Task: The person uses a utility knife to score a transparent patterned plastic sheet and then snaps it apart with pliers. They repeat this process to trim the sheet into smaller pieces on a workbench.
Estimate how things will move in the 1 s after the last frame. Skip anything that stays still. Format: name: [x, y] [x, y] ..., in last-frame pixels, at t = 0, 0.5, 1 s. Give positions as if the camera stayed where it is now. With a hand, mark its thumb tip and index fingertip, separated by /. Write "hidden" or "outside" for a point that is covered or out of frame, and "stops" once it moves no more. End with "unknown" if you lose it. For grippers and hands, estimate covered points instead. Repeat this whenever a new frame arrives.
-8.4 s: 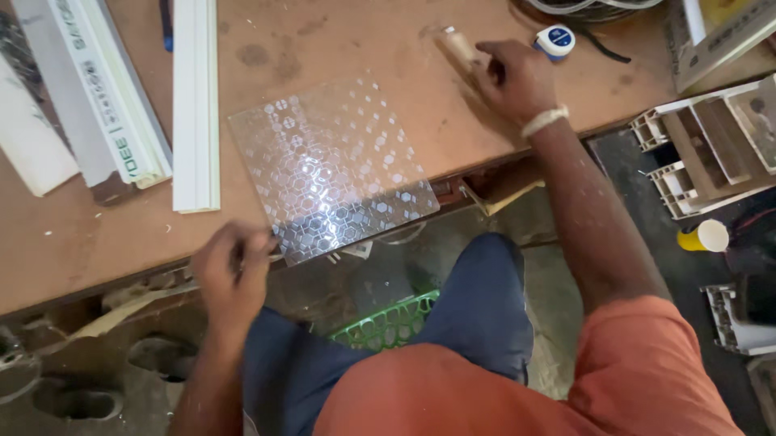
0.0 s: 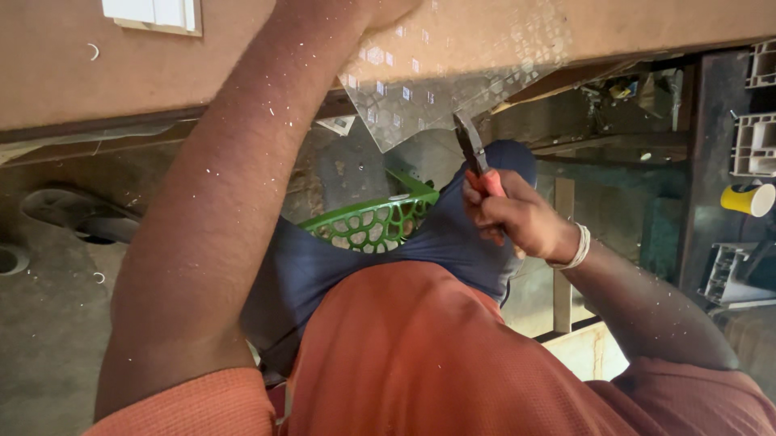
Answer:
red-handled pliers: [481, 172] [532, 198] [564, 111]
right hand: [479, 215]/[480, 204] [526, 231]/[523, 221] [560, 84]/[557, 98]

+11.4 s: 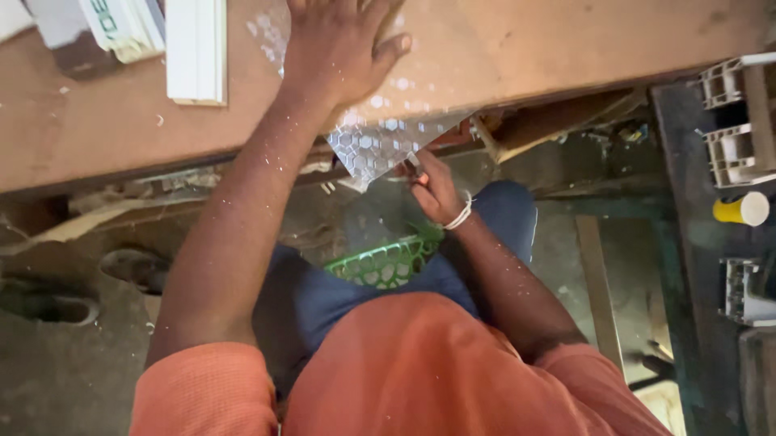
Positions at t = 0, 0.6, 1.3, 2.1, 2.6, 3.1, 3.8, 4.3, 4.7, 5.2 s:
transparent patterned sheet: [370, 85] [366, 73] [365, 75] [370, 43] [370, 43] [367, 66] [361, 114] [356, 24] [373, 24] [386, 46]
red-handled pliers: [416, 170] [451, 161] [445, 181] [384, 236] hidden hidden hidden [452, 251] [553, 214] outside
left hand: [406, 41]/outside [402, 39]/outside [398, 40]/outside [382, 251]/[365, 233] [351, 250]/[345, 233] [393, 183]/[399, 181] [323, 203]/[311, 177] outside [382, 17]/outside [404, 74]/[408, 22]
right hand: [416, 184]/[407, 165] [426, 146]/[445, 125] [413, 173]/[428, 144] [384, 266]/[380, 243] [389, 208]/[389, 188] [390, 180]/[389, 162] [416, 232]/[417, 223] [436, 248]/[447, 232] [505, 208]/[510, 191] outside

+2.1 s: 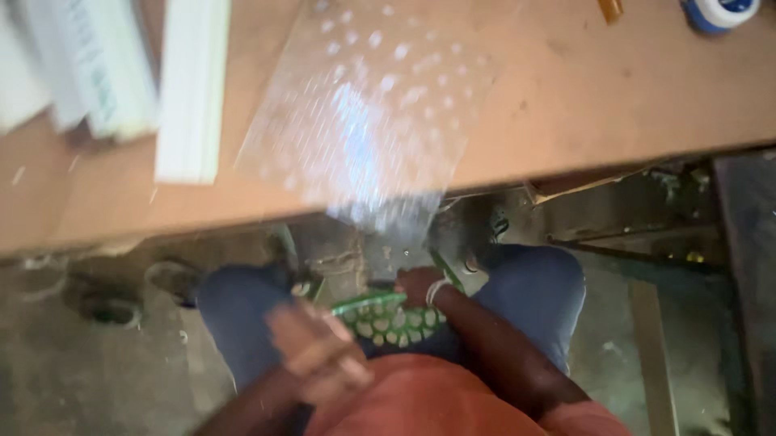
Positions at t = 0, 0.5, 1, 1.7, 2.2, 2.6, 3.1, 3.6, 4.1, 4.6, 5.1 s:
transparent patterned sheet: [367, 111] [367, 111] [370, 130] [357, 182] [375, 74] [386, 79] [392, 108] [398, 125] [381, 157] [384, 153] [383, 150]
red-handled pliers: [394, 286] hidden hidden hidden [448, 300] [537, 276] outside [666, 3] stops
pen-shaped cutter with amber handle: [610, 8] [610, 8] [610, 8] [610, 8] [610, 8] [610, 8] [610, 8] [598, 59] [499, 267] [483, 267] [481, 272]
left hand: [366, 331]/[346, 314] [360, 296]/[357, 276] [394, 247]/[405, 241] [313, 270]/[305, 241] [258, 52]/[280, 17] [388, 80]/[389, 36] [403, 144]/[410, 90] [417, 132]/[423, 83] [403, 166]/[420, 117] stops
right hand: [398, 309]/[396, 283] [408, 249]/[410, 227] [411, 221]/[412, 202] [434, 277]/[437, 266] [448, 304]/[461, 288] [522, 278]/[529, 258] outside [592, 92]/[597, 70] [499, 295]/[502, 272] [485, 294]/[486, 268] [484, 299]/[482, 271]

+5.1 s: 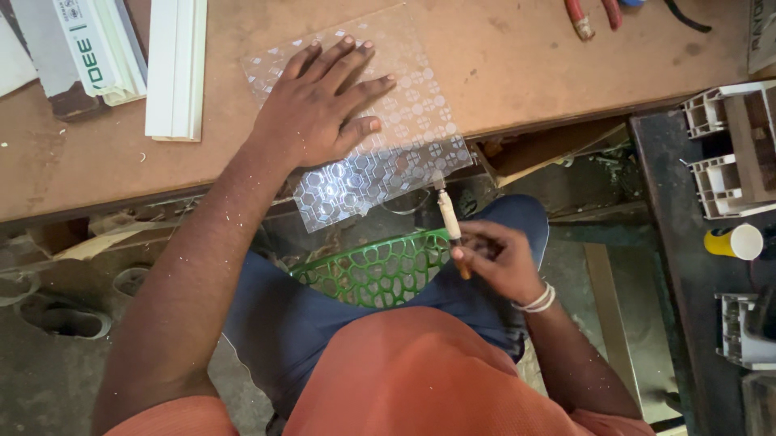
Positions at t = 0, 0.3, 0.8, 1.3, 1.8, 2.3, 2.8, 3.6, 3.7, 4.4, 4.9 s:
pen-shaped cutter with amber handle: [451, 226] [447, 226] [433, 230] [421, 234] [408, 243] [394, 245] [368, 254] [339, 272] [331, 271] [308, 284] [323, 278]
right hand: [455, 253]/[452, 229] [450, 254]/[450, 230] [443, 256]/[445, 233] [434, 257]/[436, 234] [426, 265]/[426, 242] [414, 268]/[415, 245] [402, 272]/[402, 249] [386, 288]/[383, 263] [381, 286]/[378, 262] [367, 291]/[362, 267] [373, 289]/[372, 265]

